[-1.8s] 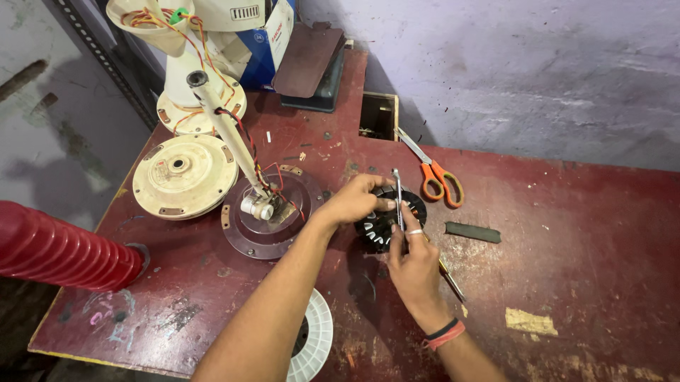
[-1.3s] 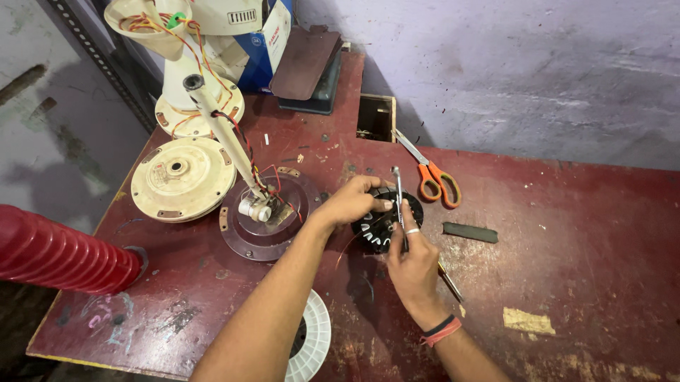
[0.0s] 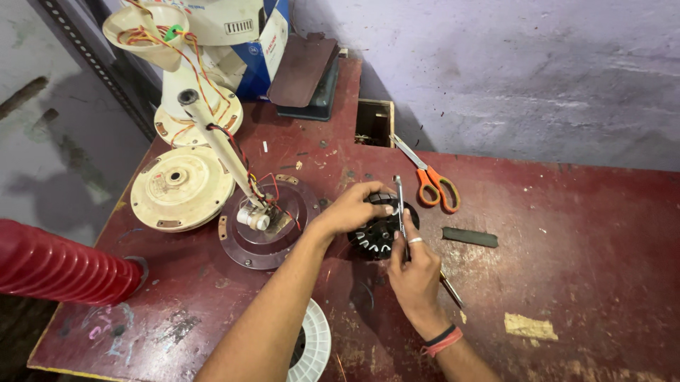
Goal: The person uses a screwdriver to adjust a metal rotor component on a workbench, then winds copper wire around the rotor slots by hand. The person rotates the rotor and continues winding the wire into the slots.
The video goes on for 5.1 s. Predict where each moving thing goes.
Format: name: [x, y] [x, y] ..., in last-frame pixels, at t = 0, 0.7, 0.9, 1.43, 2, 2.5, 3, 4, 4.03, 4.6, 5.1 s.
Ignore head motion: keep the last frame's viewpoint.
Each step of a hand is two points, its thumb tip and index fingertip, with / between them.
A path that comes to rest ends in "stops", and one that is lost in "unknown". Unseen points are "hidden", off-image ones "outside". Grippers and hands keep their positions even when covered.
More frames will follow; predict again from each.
slotted metal rotor with shaft: [384, 226] [383, 227] [384, 225] [389, 226] [391, 223] [391, 224] [391, 224] [378, 226] [379, 226] [397, 254] [409, 269]
silver ring spanner: [402, 222] [403, 227] [399, 227] [424, 230] [404, 228] [404, 227] [399, 230] [483, 297] [481, 297] [490, 318] [490, 318]
thin copper wire strand: [347, 261] [347, 261] [347, 261] [347, 261] [347, 261] [347, 261] [347, 261] [347, 261] [347, 261] [347, 261] [359, 274]
left hand: [388, 212]/[394, 200] [389, 214]/[391, 205] [390, 215]/[394, 203] [387, 214]/[391, 195] [388, 207]/[394, 194] [386, 209]/[391, 194] [381, 208]/[389, 190] [396, 202]/[388, 198] [395, 203]/[388, 198] [409, 224]/[410, 235] [396, 246]/[411, 219]
right hand: [398, 235]/[409, 211] [400, 240]/[411, 214] [396, 239]/[405, 211] [412, 243]/[421, 222] [403, 240]/[410, 224] [402, 242]/[412, 211] [399, 241]/[407, 210] [482, 302]/[485, 294] [479, 299]/[482, 291] [416, 240]/[411, 256] [424, 276]/[427, 264]

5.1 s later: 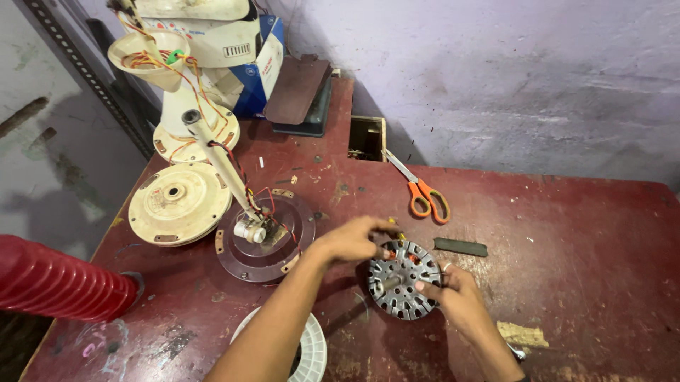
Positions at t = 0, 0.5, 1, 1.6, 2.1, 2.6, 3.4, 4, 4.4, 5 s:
slotted metal rotor with shaft: [404, 279] [393, 228] [389, 241] [388, 251] [387, 252] [392, 245] [377, 224] stops
thin copper wire strand: [355, 279] [363, 293] [371, 306] [371, 310] [389, 302] hidden hidden [383, 284] [382, 278] [386, 268]
left hand: [390, 257]/[404, 229] [370, 233]/[380, 220] [364, 247]/[374, 230] [361, 266]/[392, 241] [360, 267]/[390, 244] [373, 250]/[391, 235] [364, 235]/[381, 212] [369, 232]/[375, 214] stops
right hand: [418, 286]/[421, 274] [409, 245]/[411, 223] [433, 250]/[432, 244] [428, 255]/[416, 250] [403, 333]/[395, 326] [411, 254]/[402, 253] [378, 238]/[378, 242] [414, 361]/[409, 366] [417, 311]/[408, 299] [410, 297]/[401, 302]

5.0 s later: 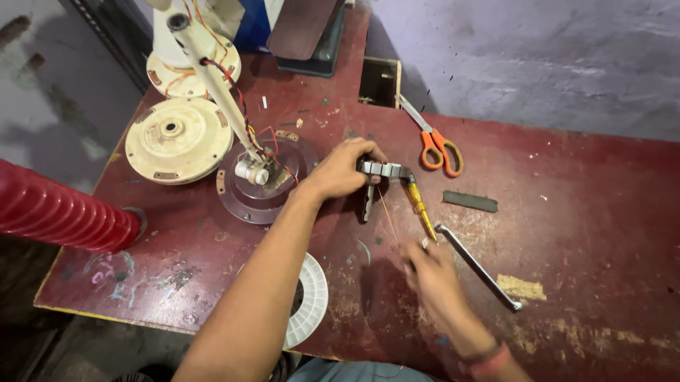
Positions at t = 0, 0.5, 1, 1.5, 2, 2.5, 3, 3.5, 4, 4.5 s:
thin copper wire strand: [389, 216] [395, 228] [387, 215] [378, 242] hidden hidden hidden hidden hidden [394, 238]
left hand: [375, 179]/[380, 163] [376, 182]/[383, 162] [377, 178]/[383, 161] [368, 179]/[383, 155] [364, 175]/[385, 153] [375, 178]/[388, 152] [381, 177]/[393, 156] [379, 179]/[393, 161] stops
right hand: [410, 248]/[401, 252] [422, 270]/[410, 255] [401, 250]/[398, 255] [431, 278]/[420, 275] [383, 190]/[377, 192] [411, 139]/[403, 142] [437, 251]/[426, 248] [442, 236]/[437, 220] [445, 242]/[434, 229] [442, 293]/[438, 276]

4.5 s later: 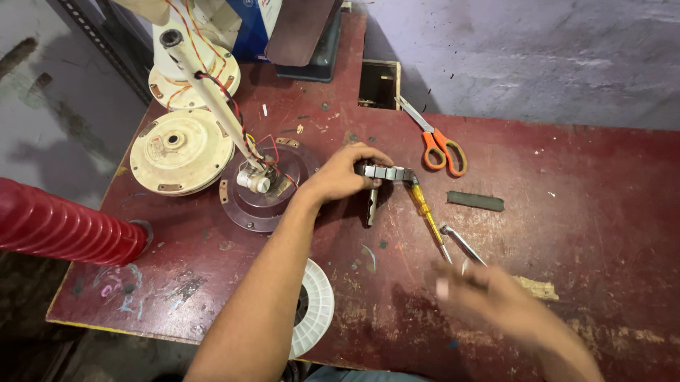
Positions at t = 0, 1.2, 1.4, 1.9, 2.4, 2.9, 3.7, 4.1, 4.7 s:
white spool of copper wire: [301, 303] [301, 303] [301, 303] [301, 303] [297, 297] [335, 286] [372, 326] [281, 211] [293, 271]
thin copper wire strand: [398, 244] [391, 218] [399, 232] [401, 244] [389, 247] hidden hidden hidden [309, 201]
left hand: [376, 185]/[389, 164] [372, 179]/[383, 165] [370, 178]/[382, 165] [388, 177]/[396, 136] [317, 320]/[311, 267] [309, 308]/[310, 231] [263, 380]/[297, 293] [253, 258]/[206, 209] [332, 307]/[345, 258]
right hand: [450, 300]/[446, 282] [417, 265]/[406, 268] [445, 325]/[437, 327] [470, 296]/[464, 289] [350, 339]/[344, 331] [388, 270]/[384, 260] [399, 264]/[392, 267] [360, 292]/[342, 284] [363, 220]/[354, 222]

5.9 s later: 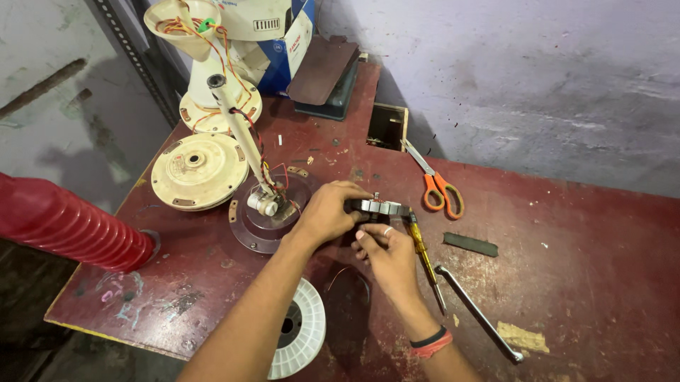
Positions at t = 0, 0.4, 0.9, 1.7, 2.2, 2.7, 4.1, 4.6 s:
thin copper wire strand: [338, 276] [340, 280] [340, 268] [375, 260] [377, 285] [376, 280] [368, 287] [372, 273]
right hand: [361, 234]/[359, 231] [368, 227]/[366, 224] [361, 222]/[363, 204] [375, 284]/[370, 285] [375, 220]/[369, 220] [384, 316]/[377, 321] [381, 258]/[371, 260] [376, 276]/[370, 282]

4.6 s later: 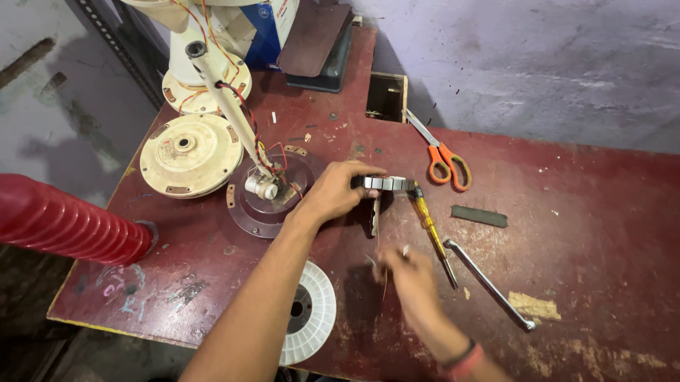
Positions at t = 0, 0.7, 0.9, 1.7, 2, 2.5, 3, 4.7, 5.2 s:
thin copper wire strand: [380, 249] [374, 260] [369, 254] [385, 293] [394, 267] [387, 268] [384, 251] hidden hidden
left hand: [376, 196]/[383, 171] [364, 195]/[382, 169] [362, 194]/[381, 168] [376, 191]/[385, 169] [371, 190]/[386, 170] [365, 189]/[385, 169] [377, 190]/[387, 170] [374, 193]/[383, 172] [358, 192]/[379, 170]
right hand: [385, 252]/[379, 258] [374, 219]/[370, 217] [369, 209]/[363, 203] [406, 242]/[399, 238] [399, 258]/[387, 252] [383, 191]/[376, 191] [399, 275]/[393, 277] unknown

